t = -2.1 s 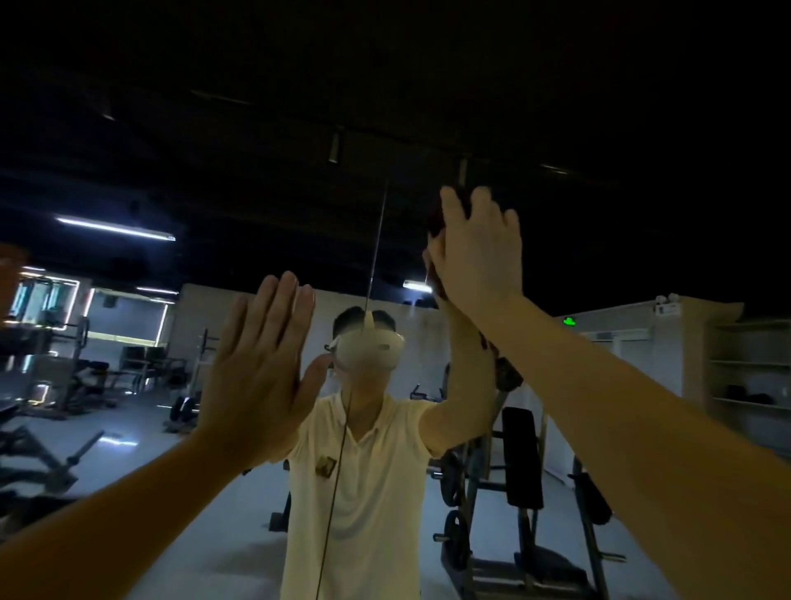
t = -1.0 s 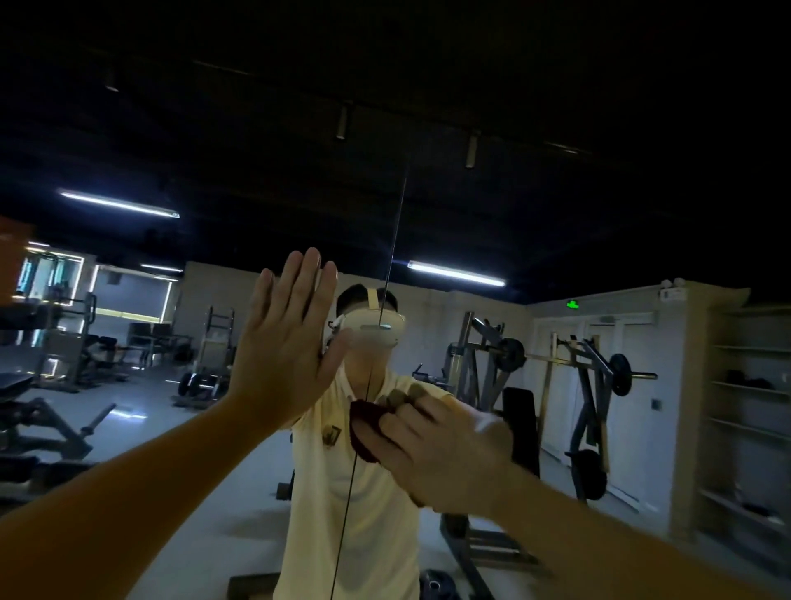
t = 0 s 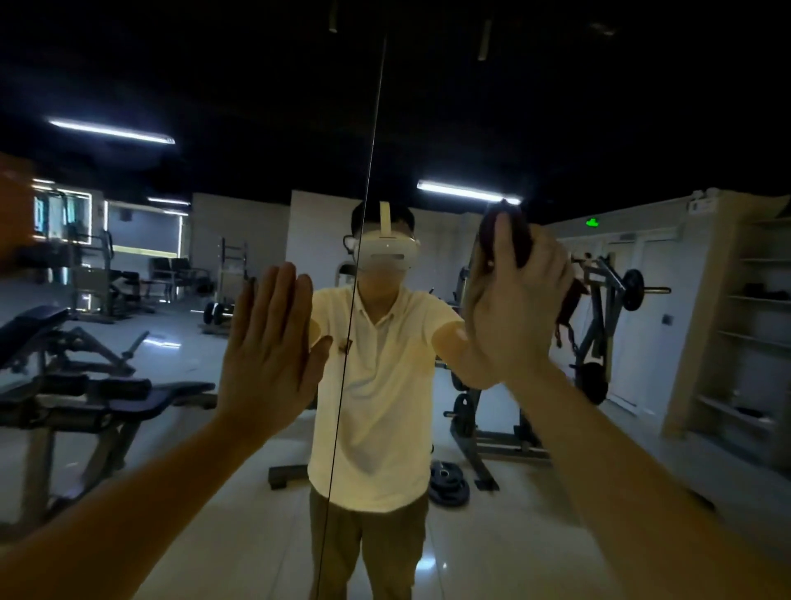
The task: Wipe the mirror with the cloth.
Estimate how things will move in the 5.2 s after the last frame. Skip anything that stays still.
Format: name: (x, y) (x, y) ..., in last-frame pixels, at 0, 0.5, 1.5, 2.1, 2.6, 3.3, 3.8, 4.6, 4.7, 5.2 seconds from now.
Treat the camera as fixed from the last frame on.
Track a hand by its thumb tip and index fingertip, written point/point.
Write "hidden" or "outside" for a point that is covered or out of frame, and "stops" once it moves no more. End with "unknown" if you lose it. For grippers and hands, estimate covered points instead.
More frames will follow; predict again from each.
dark red cloth: (506, 238) (433, 372) (575, 419) (452, 461) (463, 458) (443, 413) (297, 311) (303, 174) (345, 60) (222, 241)
left hand: (324, 333)/(295, 276) (324, 335)/(295, 276) (328, 405)/(299, 343) (325, 449)/(289, 383) (325, 450)/(289, 382) (323, 467)/(291, 386) (206, 364)/(203, 297) (180, 210)/(155, 134) (181, 211)/(156, 135) (150, 199)/(139, 134)
right hand: (486, 272)/(508, 219) (449, 398)/(430, 366) (563, 430)/(599, 403) (443, 478)/(443, 461) (461, 473)/(471, 449) (435, 437)/(456, 402) (327, 332)/(296, 294) (314, 206)/(302, 150) (351, 86)/(358, 30) (234, 281)/(223, 225)

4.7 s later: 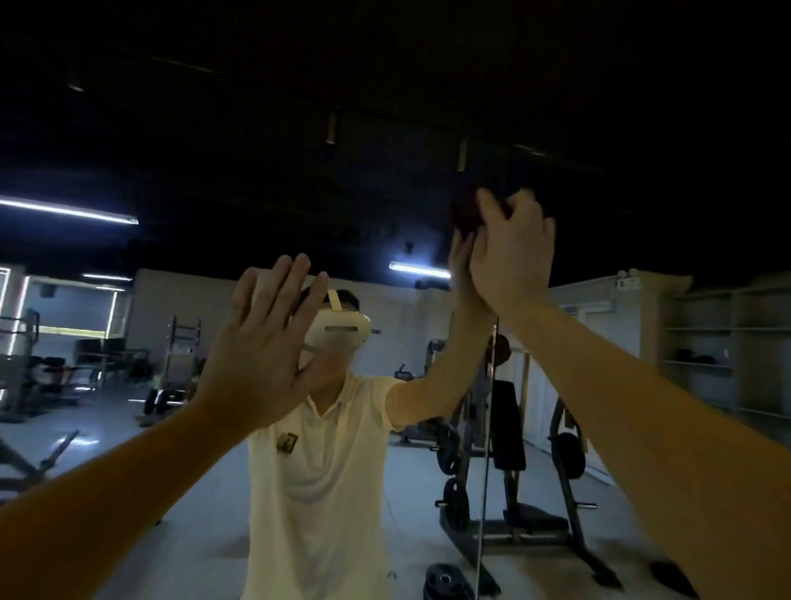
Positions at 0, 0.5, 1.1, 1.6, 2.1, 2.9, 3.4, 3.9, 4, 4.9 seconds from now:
dark red cloth: (475, 213) (359, 365) (339, 321) (423, 206) (456, 194) (445, 174) (337, 186) (265, 226) (228, 259) (260, 312)
left hand: (335, 342)/(314, 273) (308, 332)/(299, 272) (309, 329)/(287, 271) (306, 328)/(287, 274) (302, 336)/(291, 275) (210, 270)/(185, 204) (213, 270)/(186, 202) (212, 270)/(186, 203) (211, 270)/(187, 205) (253, 356)/(235, 285)
right hand: (479, 233)/(487, 193) (367, 404)/(366, 351) (346, 354)/(349, 302) (413, 210)/(438, 182) (457, 200)/(476, 171) (439, 184)/(469, 161) (341, 205)/(359, 163) (252, 237)/(286, 208) (223, 278)/(246, 240) (254, 327)/(276, 287)

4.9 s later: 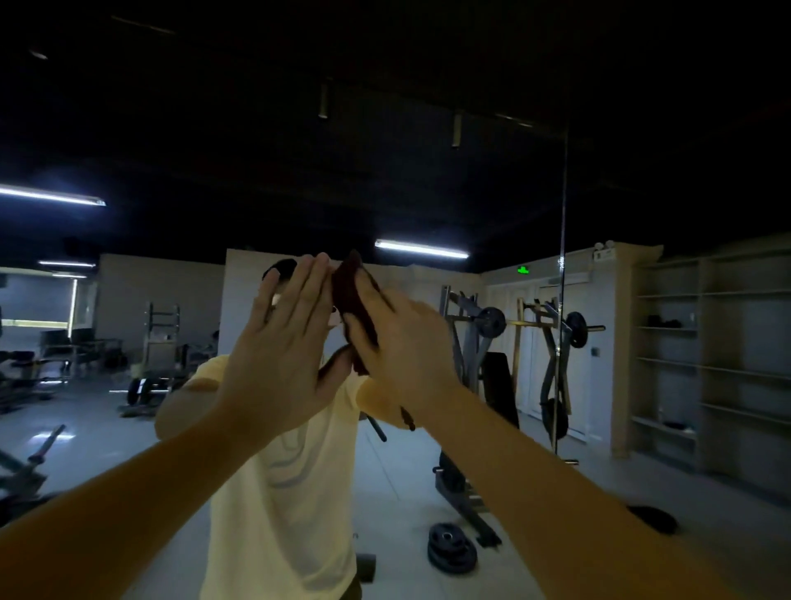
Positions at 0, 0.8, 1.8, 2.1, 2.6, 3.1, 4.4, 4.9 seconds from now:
dark red cloth: (353, 297) (351, 310) (419, 420) (533, 435) (329, 539) (475, 530) (497, 570) (388, 506)
left hand: (352, 339)/(327, 271) (347, 338)/(327, 272) (331, 433)/(313, 366) (331, 433)/(314, 366) (310, 498)/(301, 432) (318, 566)/(285, 486) (316, 560)/(286, 484) (283, 582)/(284, 489)
right hand: (352, 312)/(363, 271) (347, 330)/(365, 296) (431, 437)/(438, 396) (538, 446)/(562, 421) (341, 565)/(334, 513) (471, 549)/(508, 516) (504, 588)/(534, 554) (392, 533)/(399, 488)

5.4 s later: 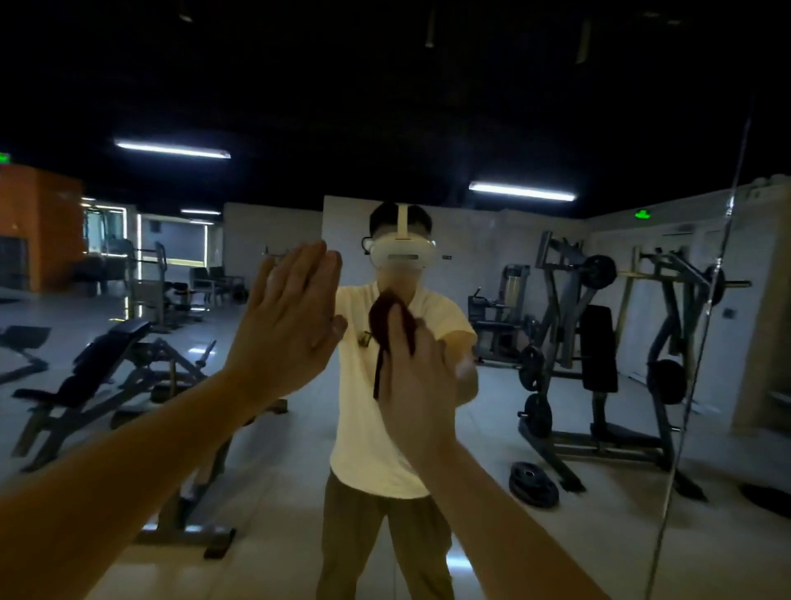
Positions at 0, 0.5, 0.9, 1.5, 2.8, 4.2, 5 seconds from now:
dark red cloth: (389, 322) (513, 206) (350, 265) (329, 225) (504, 61) (509, 126) (507, 161)
left hand: (341, 314)/(328, 254) (307, 257)/(277, 191) (305, 258)/(277, 192) (308, 260)/(277, 192) (264, 238)/(259, 176) (270, 156)/(246, 94) (261, 170)/(246, 112)
right hand: (392, 349)/(400, 308) (507, 224)/(548, 178) (352, 293)/(359, 244) (329, 259)/(339, 201) (495, 88)/(537, 53) (523, 93)/(552, 65) (510, 151)/(545, 124)

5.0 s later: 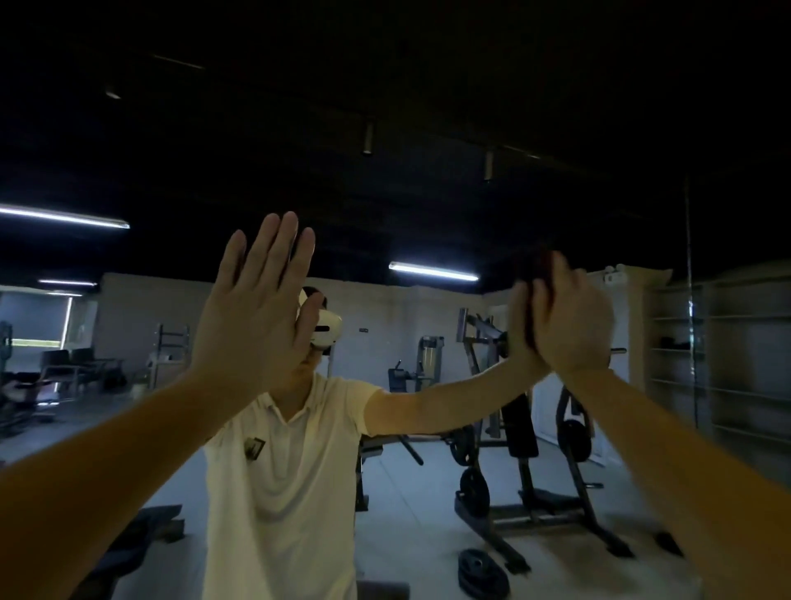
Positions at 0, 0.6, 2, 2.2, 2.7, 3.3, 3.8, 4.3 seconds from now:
dark red cloth: (535, 282) (396, 307) (362, 556) (529, 476) outside (437, 573) (480, 523) (146, 586)
left hand: (316, 290)/(300, 230) (311, 311)/(295, 253) (267, 444)/(242, 379) (282, 528)/(254, 456) (289, 596)/(253, 511) (287, 596)/(246, 510) outside/(244, 517) (89, 565)/(69, 475)
right hand: (545, 276)/(565, 255) (400, 334)/(403, 293) (375, 593)/(363, 534) (538, 494)/(549, 456) outside outside/(445, 583) (481, 549)/(498, 525) outside/(165, 574)

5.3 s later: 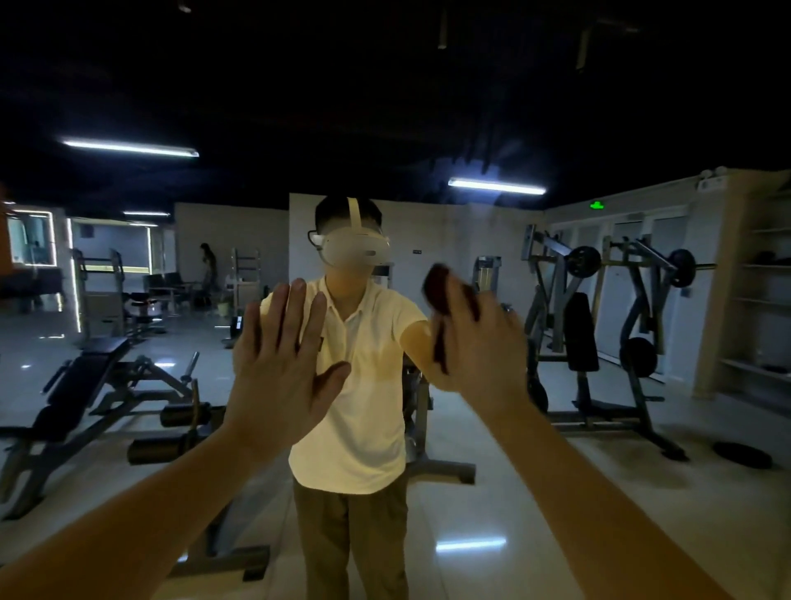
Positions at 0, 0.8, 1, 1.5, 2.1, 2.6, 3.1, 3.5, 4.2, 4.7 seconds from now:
dark red cloth: (445, 297) (562, 198) (490, 184) (568, 123) (587, 100) (536, 97) (395, 100) (518, 118) (370, 241) (396, 87)
left hand: (343, 360)/(312, 294) (346, 289)/(323, 226) (373, 241)/(347, 180) (376, 240)/(349, 180) (376, 238)/(347, 180) (374, 242)/(348, 183) (378, 244)/(351, 185) (373, 243)/(348, 185) (340, 273)/(311, 215) (183, 249)/(149, 180)
right hand: (442, 323)/(461, 279) (560, 214)/(589, 170) (479, 206)/(512, 160) (569, 130)/(596, 98) (584, 102)/(616, 72) (543, 109)/(562, 70) (388, 123)/(404, 77) (527, 123)/(542, 88) (390, 266)/(375, 226) (396, 110)/(416, 61)

